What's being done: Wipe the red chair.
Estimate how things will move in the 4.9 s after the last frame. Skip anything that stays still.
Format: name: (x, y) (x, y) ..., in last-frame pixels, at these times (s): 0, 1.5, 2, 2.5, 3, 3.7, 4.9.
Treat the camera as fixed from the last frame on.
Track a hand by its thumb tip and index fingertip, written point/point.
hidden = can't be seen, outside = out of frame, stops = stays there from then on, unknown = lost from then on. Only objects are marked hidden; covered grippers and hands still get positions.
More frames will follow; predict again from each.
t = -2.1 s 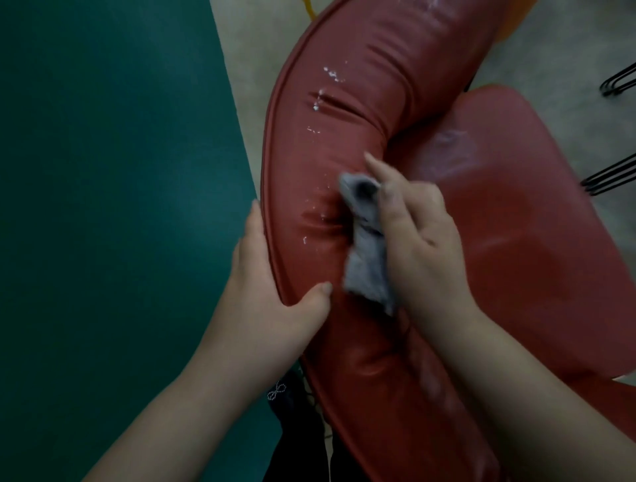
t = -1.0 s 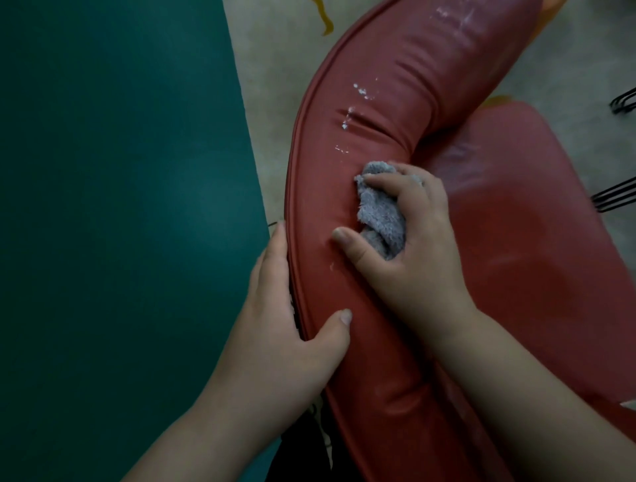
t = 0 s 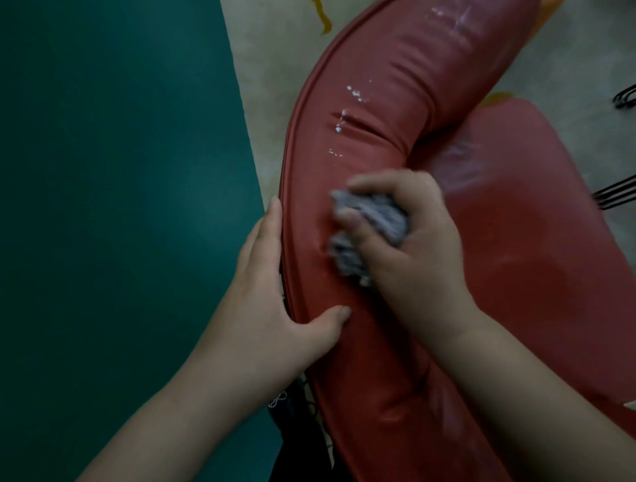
gray cleaning cloth: (368, 229) (361, 162) (393, 159) (422, 118) (386, 58) (376, 100) (448, 126)
left hand: (351, 323)/(284, 192) (328, 206)/(297, 95) (323, 168)/(309, 62) (337, 129)/(325, 37) (337, 134)/(335, 45) (339, 137)/(334, 47) (379, 76)/outside
right hand: (334, 214)/(348, 192) (346, 159)/(348, 138) (377, 146)/(385, 133) (409, 103)/(426, 77) (359, 51)/(379, 18) (338, 120)/(376, 54) (446, 109)/(455, 95)

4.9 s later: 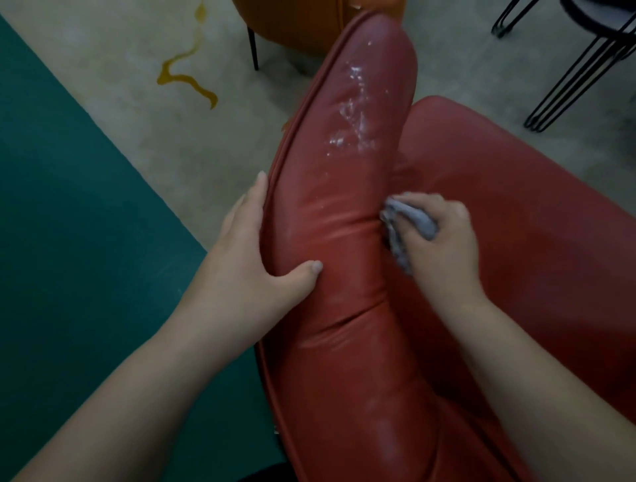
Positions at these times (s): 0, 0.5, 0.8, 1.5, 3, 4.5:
gray cleaning cloth: (404, 229) (373, 162) (356, 134) (341, 67) (405, 145) (428, 105)
left hand: (322, 267)/(260, 162) (311, 204)/(295, 109) (316, 167)/(314, 71) (322, 137)/(334, 56) (374, 110)/outside (289, 61)/(294, 27)
right hand: (393, 214)/(392, 194) (367, 154)/(369, 118) (344, 137)/(347, 97) (333, 52)/(349, 22) (400, 137)/(400, 124) (433, 73)/(435, 67)

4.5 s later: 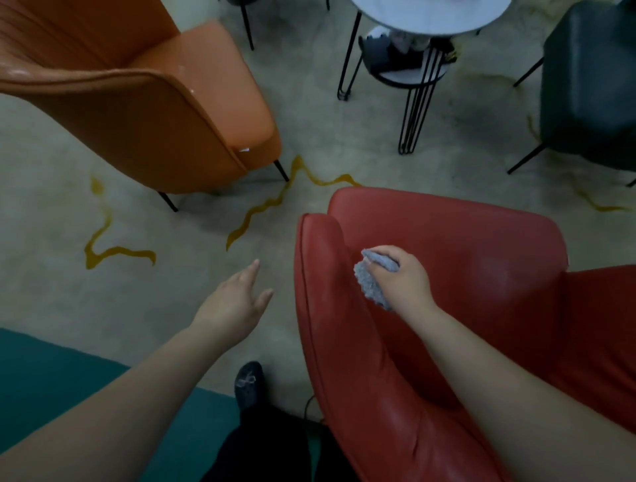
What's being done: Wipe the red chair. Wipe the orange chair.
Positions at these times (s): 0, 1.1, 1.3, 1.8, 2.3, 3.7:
gray cleaning cloth: (374, 277) (271, 119) (284, 81) (269, 13) outside (176, 91)
left hand: (272, 287)/(255, 255) (179, 148)/(180, 117) (191, 113)/(192, 86) (189, 49)/(187, 28) (138, 13)/outside (175, 103)/(155, 107)
right hand: (365, 259)/(364, 253) (265, 100)/(267, 100) (278, 67)/(279, 63) outside outside (179, 94)/(167, 93)

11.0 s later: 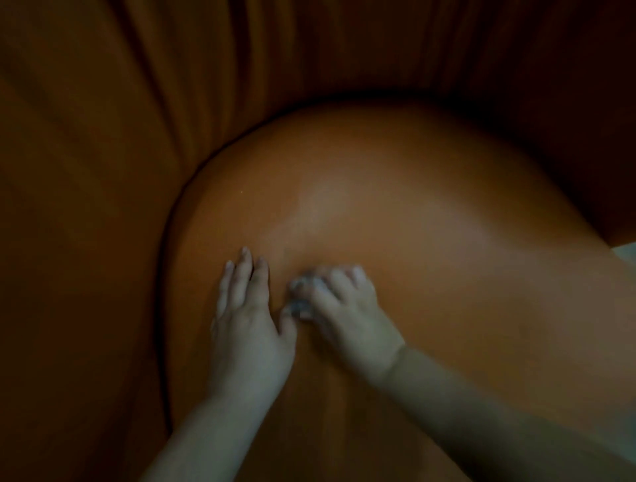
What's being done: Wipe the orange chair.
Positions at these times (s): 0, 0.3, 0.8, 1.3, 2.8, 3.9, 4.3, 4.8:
gray cleaning cloth: hidden (370, 294) (517, 329) hidden hidden hidden hidden hidden

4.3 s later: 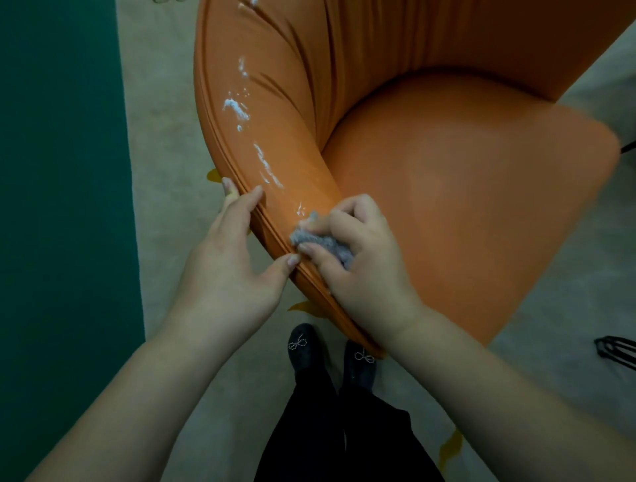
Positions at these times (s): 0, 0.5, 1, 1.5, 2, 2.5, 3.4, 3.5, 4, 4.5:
gray cleaning cloth: (322, 245) (349, 277) (342, 247) (288, 213) (268, 143) (292, 106) (223, 61) (232, 85) (296, 113) (289, 87)
left hand: (296, 255)/(257, 181) (301, 252)/(259, 178) (302, 244)/(253, 169) (286, 231)/(210, 140) (264, 199)/(197, 101) (266, 189)/(185, 89) (257, 152)/(193, 73) (256, 151)/(192, 77) (261, 160)/(176, 65) (247, 116)/(187, 59)
right hand: (305, 247)/(307, 231) (325, 276)/(325, 258) (319, 245)/(315, 223) (267, 209)/(261, 191) (252, 144)/(251, 129) (278, 86)/(273, 64) (183, 43)/(214, 56) (204, 72)/(223, 70) (267, 111)/(288, 103) (263, 77)/(279, 63)

